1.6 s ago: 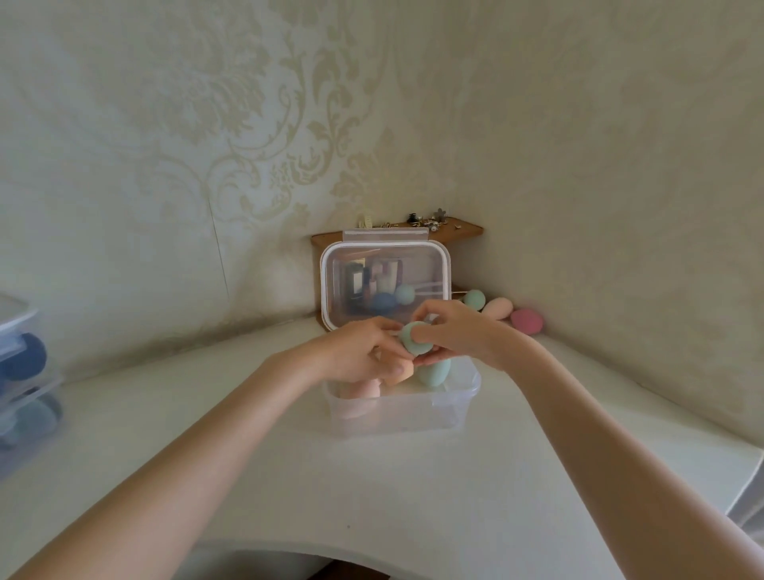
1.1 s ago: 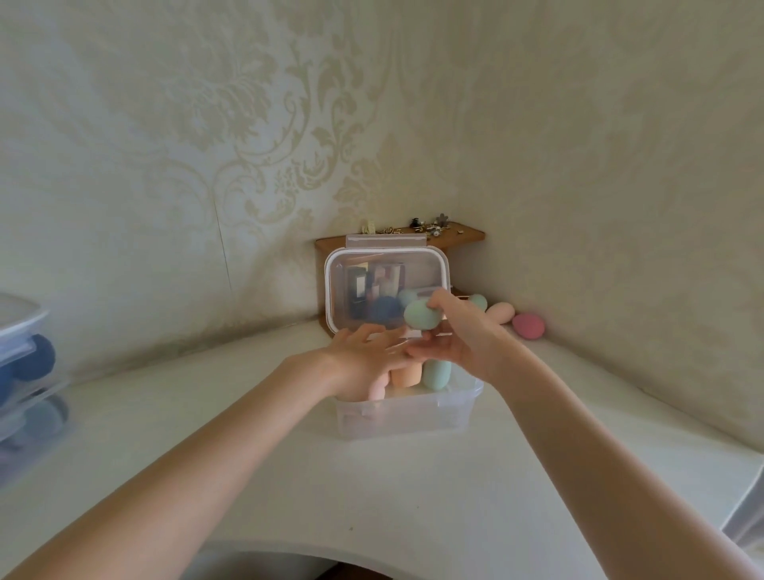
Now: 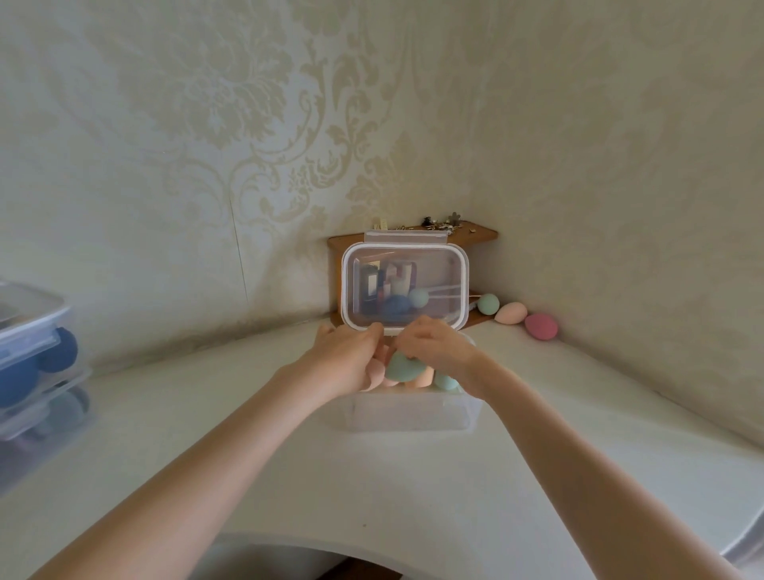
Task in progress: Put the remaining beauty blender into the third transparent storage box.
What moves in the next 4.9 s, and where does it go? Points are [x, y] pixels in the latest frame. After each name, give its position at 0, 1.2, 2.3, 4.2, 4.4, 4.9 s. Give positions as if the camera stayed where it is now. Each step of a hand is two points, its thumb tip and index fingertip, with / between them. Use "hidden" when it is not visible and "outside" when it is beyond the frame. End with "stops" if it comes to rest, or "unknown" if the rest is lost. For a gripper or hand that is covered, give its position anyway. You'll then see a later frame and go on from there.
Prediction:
mint green beauty blender: [405, 366] [388, 383] [371, 372] [311, 399] [309, 400] [323, 396]
navy beauty blender: [396, 306] [396, 306] [396, 306] [408, 297] [420, 278] [333, 384]
left hand: [380, 353]/[379, 347] [363, 349]/[369, 346] [394, 368]/[373, 340] [320, 388]/[349, 344] [319, 382]/[344, 335] [313, 383]/[340, 352]
right hand: [398, 343]/[390, 356] [384, 368]/[370, 373] [372, 374]/[376, 375] [397, 300]/[399, 296] [413, 262]/[434, 253] [335, 379]/[338, 364]

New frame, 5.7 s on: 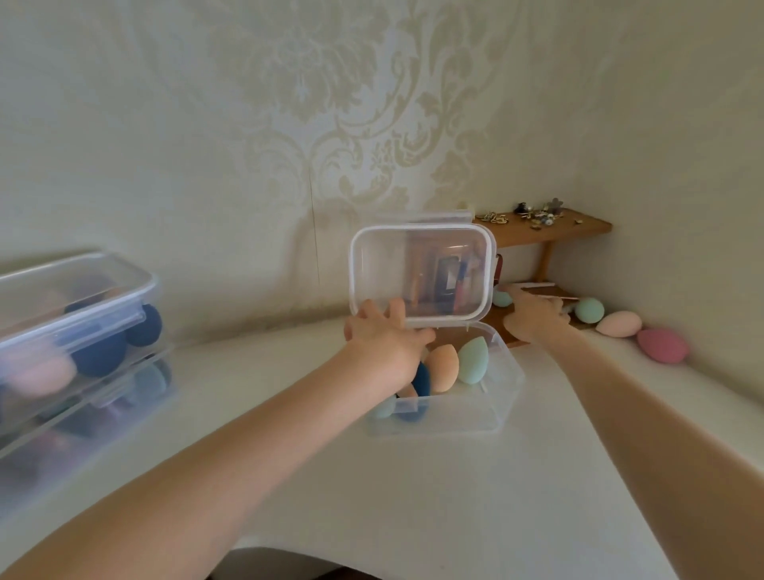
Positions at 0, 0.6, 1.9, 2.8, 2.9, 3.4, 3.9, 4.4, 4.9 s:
mint green beauty blender: [501, 298] [492, 305] [476, 389] [483, 388] stops
mint green beauty blender: [589, 311] hidden hidden [516, 355] [516, 358] [512, 395] [516, 380] [515, 377] [514, 384]
pale peach beauty blender: [618, 324] [618, 324] [618, 324] [618, 324] [618, 324] [618, 324] [571, 334] [512, 347] [439, 363]
left hand: [406, 366]/[422, 334] [407, 373]/[425, 332] [483, 385]/[485, 354] [486, 382]/[491, 359] [483, 382]/[490, 352] [482, 382]/[478, 357] [524, 379]/[533, 352] [525, 375]/[527, 357] [429, 374]/[434, 357]
right hand: [512, 314]/[500, 287] [476, 284]/[509, 298] [549, 285]/[542, 289] [494, 341]/[517, 324] [495, 350]/[486, 327] [492, 361]/[487, 360] [603, 300]/[594, 305] [606, 296]/[606, 290] [438, 348]/[426, 350]

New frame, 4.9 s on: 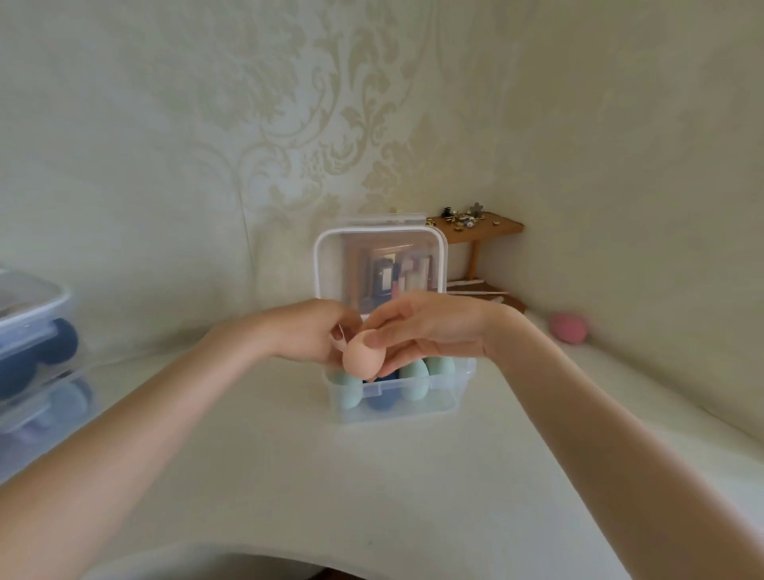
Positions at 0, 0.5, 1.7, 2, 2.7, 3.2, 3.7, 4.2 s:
pale peach beauty blender: [364, 355] [355, 393] [346, 400] stops
pink beauty blender: [568, 328] [568, 328] hidden hidden [379, 367] [373, 397] stops
left hand: [361, 368]/[366, 352] [339, 350]/[339, 353] [463, 327]/[469, 328] [466, 328]/[476, 321] [370, 383]/[346, 382] [365, 371]/[352, 381] [358, 346]/[364, 345] [333, 255]/[321, 207]
right hand: [363, 341]/[352, 345] [342, 378]/[357, 380] [537, 328]/[541, 328] [555, 344]/[563, 329] [377, 369]/[364, 366] [359, 385]/[360, 378] [371, 352]/[370, 358] [428, 256]/[438, 215]

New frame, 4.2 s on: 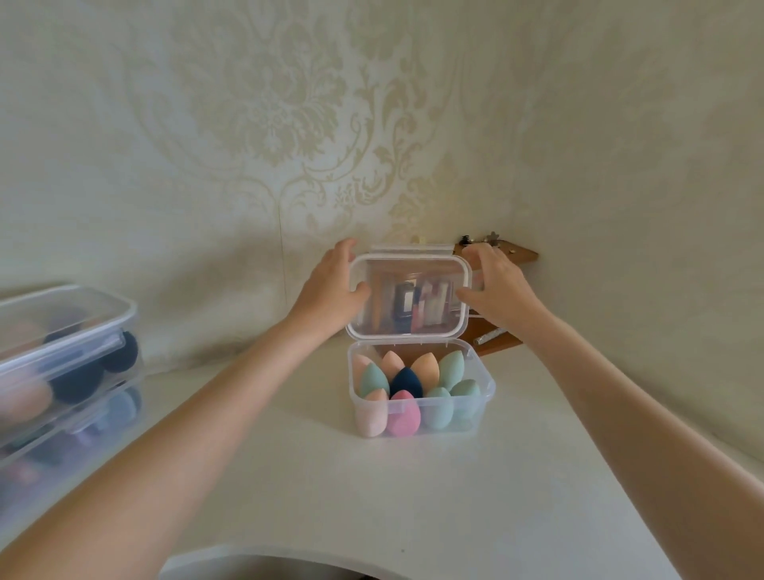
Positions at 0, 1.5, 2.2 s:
clear lidded storage box: [415, 377] [161, 266] outside
left hand: [366, 279]/[356, 235] [154, 311]/[99, 280] outside
right hand: [453, 283]/[462, 245] [213, 291]/[224, 257] [69, 365]/[114, 324]

